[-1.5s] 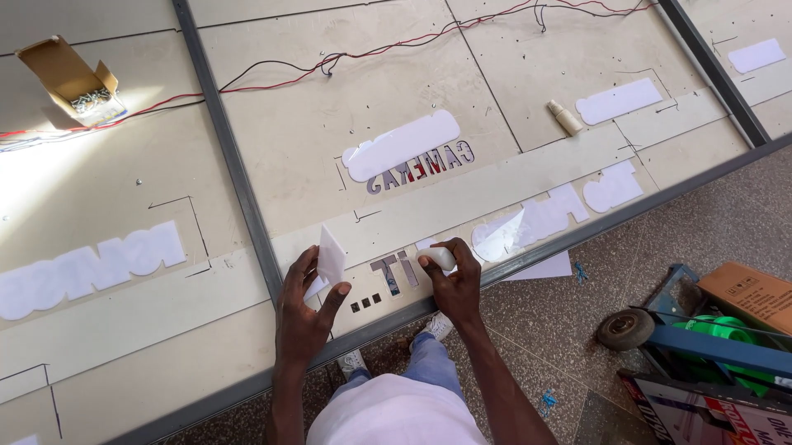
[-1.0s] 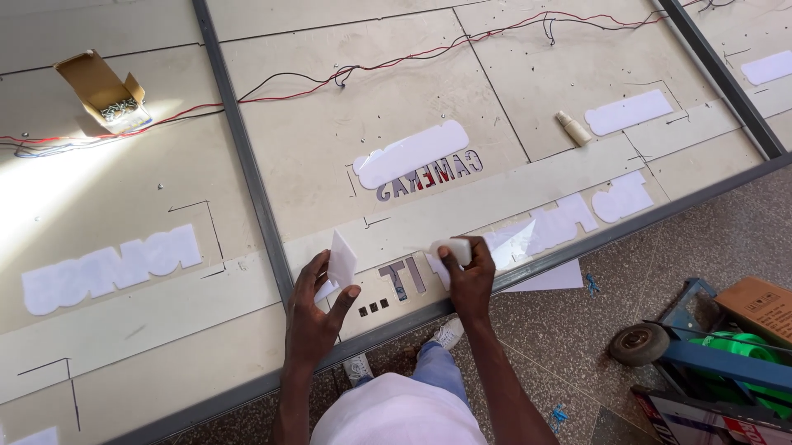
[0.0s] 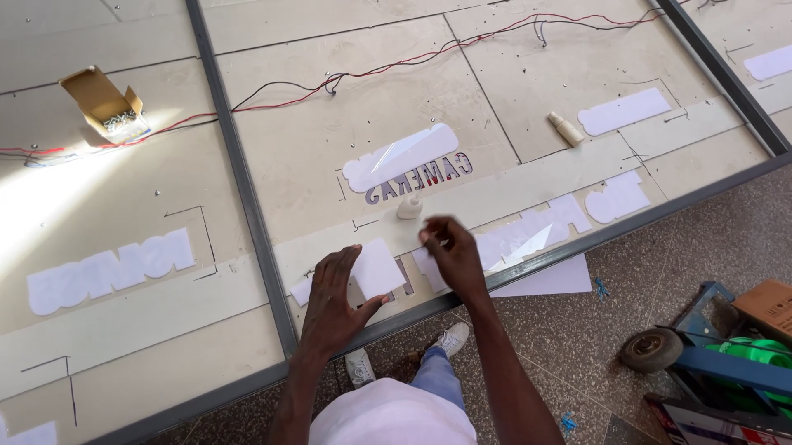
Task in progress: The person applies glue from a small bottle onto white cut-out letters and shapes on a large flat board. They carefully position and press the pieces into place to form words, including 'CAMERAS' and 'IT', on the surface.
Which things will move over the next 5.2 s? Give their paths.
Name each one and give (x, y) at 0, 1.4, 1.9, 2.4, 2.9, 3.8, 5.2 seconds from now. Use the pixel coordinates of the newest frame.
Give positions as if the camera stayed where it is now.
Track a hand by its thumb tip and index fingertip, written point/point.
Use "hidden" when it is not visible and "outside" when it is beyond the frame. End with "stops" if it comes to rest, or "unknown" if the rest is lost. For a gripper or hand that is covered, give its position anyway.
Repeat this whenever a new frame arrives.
squarish white acrylic piece: (376, 268) (390, 285) (394, 285) (394, 284) stops
left hand: (388, 299)/(359, 249) (366, 295)/(358, 276) (370, 294)/(363, 276) (367, 292)/(360, 281) (366, 290)/(358, 282) stops
right hand: (421, 235)/(425, 222) (410, 302)/(407, 274) (416, 300)/(410, 288) (415, 299)/(410, 287) (414, 295)/(407, 284) (417, 290)/(412, 277) (420, 295)/(414, 274)

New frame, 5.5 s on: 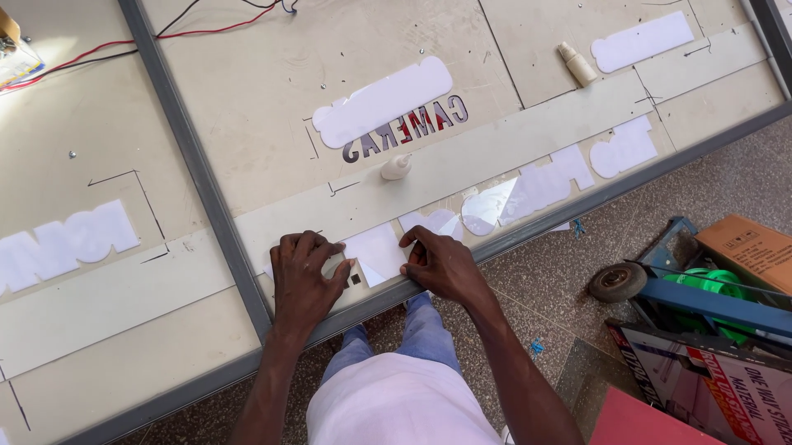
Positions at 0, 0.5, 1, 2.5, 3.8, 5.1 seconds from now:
left hand: (347, 261)/(342, 252) (349, 260)/(342, 255) (349, 259)/(343, 253) (350, 259)/(342, 255) (367, 267)/(343, 253) (386, 255)/(364, 241)
right hand: (408, 272)/(403, 249) (406, 272)/(404, 248) (407, 270)/(406, 251) (404, 266)/(402, 251) (398, 250)/(391, 234) (424, 228)/(419, 216)

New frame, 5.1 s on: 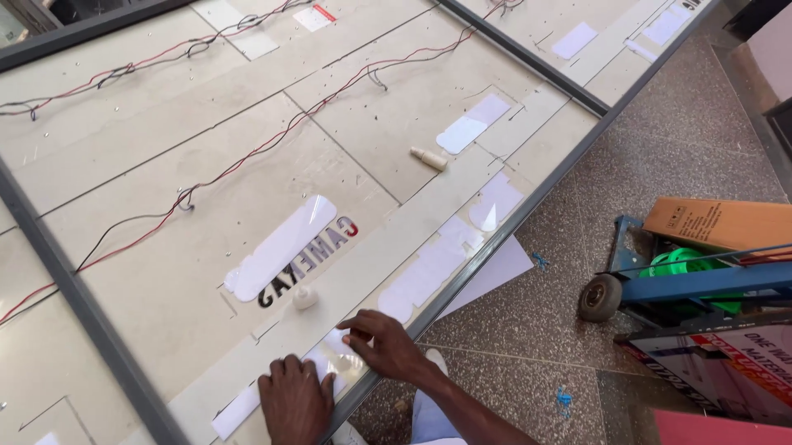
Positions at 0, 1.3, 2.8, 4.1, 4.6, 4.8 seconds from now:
translucent white glue bottle: (304, 298) (304, 298) (304, 298) (310, 304) (312, 312) (309, 311)
small white rectangular acrylic strip: (236, 412) (236, 412) (250, 399) (237, 412) stops
beige spray bottle: (429, 158) (388, 310) (352, 325) (359, 293) stops
left hand: (332, 375)/(309, 370) (329, 385)/(311, 369) (234, 428)/(245, 405) (322, 397)/(320, 366) (324, 395)/(318, 367) (359, 367)/(320, 366)
right hand: (347, 339)/(340, 330) (399, 271)/(385, 325) (327, 339)/(340, 331) (307, 313)/(305, 298) (312, 320)/(309, 308) (309, 320)/(306, 308)

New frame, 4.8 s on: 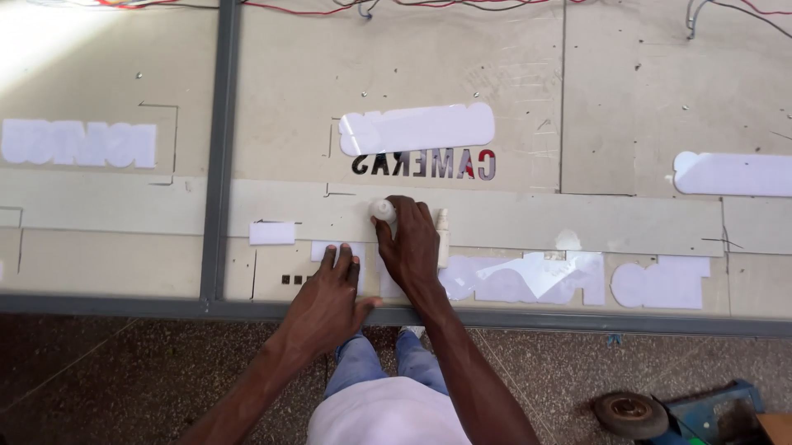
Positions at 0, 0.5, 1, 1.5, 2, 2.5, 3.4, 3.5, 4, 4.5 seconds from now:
translucent white glue bottle: (385, 211) (399, 230) (396, 248) (385, 279) (376, 298) (365, 298) (365, 275) (367, 277) (360, 268) (343, 280)
left hand: (382, 296)/(355, 261) (338, 298)/(356, 261) (336, 293)/(353, 255) (338, 290)/(356, 251) (329, 277)/(356, 246) (333, 274)/(358, 237) (343, 288)/(354, 266) (328, 292)/(357, 265) (356, 277)/(359, 262) (333, 278)/(340, 274)
right hand: (379, 218)/(385, 206) (382, 232)/(398, 221) (382, 246)/(398, 252) (372, 274)/(392, 278) (365, 296)/(378, 289) (349, 300)/(372, 286) (349, 270)/(375, 266) (350, 268)/(375, 264) (348, 261)/(370, 262) (324, 279)/(359, 276)

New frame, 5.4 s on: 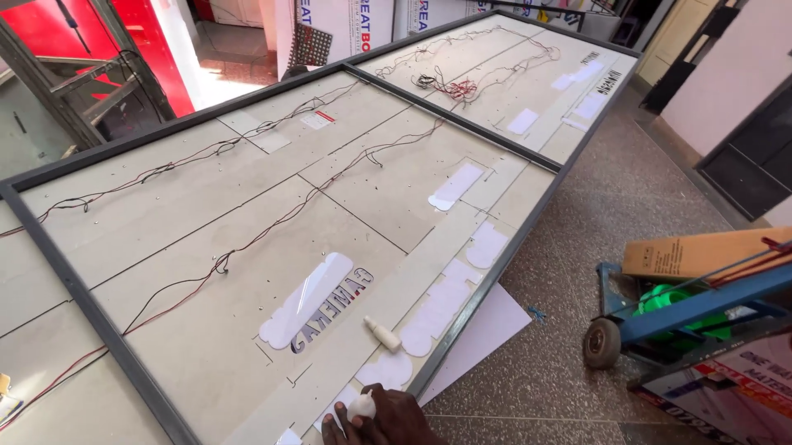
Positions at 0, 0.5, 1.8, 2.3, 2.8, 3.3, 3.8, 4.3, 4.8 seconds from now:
translucent white glue bottle: (363, 407) (358, 397) (367, 370) (366, 374) (336, 374) (349, 344) (356, 374) (367, 376) (358, 424)
small white rectangular acrylic strip: (288, 438) (288, 438) (291, 442) (287, 436) (356, 434) (327, 420) (299, 406) outside outside
left hand: (368, 388)/(353, 420) (364, 424)/(358, 402) outside/(284, 431) outside/(280, 419) (352, 428)/(355, 414) (348, 391)/(336, 371) (304, 414)/(293, 398) outside outside
right hand: (353, 416)/(364, 394) (350, 407)/(363, 393) (366, 377)/(368, 367) (358, 384)/(369, 373) (326, 380)/(336, 359) (342, 348)/(351, 346) (347, 380)/(353, 367) (356, 389)/(361, 369) (351, 426)/(348, 410)

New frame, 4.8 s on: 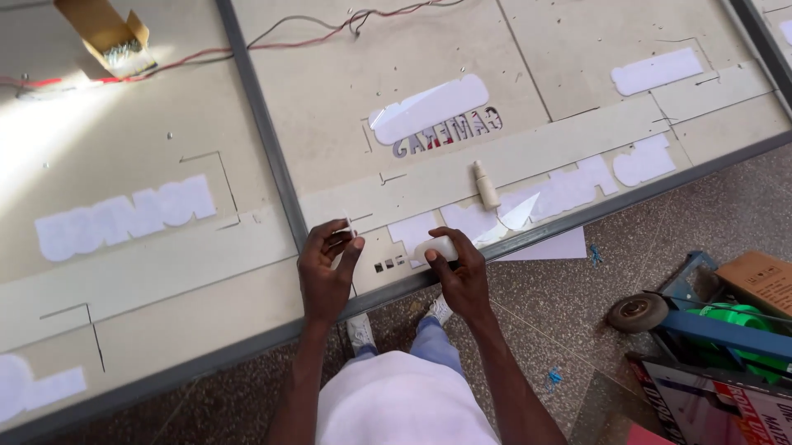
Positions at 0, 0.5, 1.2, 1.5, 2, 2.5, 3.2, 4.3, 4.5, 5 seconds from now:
translucent white glue bottle: (437, 250) (434, 254) (434, 255) (435, 251) (434, 252) (436, 249) (422, 252) (416, 255) (410, 256) (413, 265)
right hand: (431, 248)/(432, 233) (425, 252)/(430, 241) (424, 253)/(429, 244) (425, 250)/(431, 240) (424, 251)/(429, 242) (426, 247)/(431, 240) (411, 251)/(417, 243) (403, 253)/(410, 246) (399, 255)/(404, 247) (399, 266)/(405, 257)

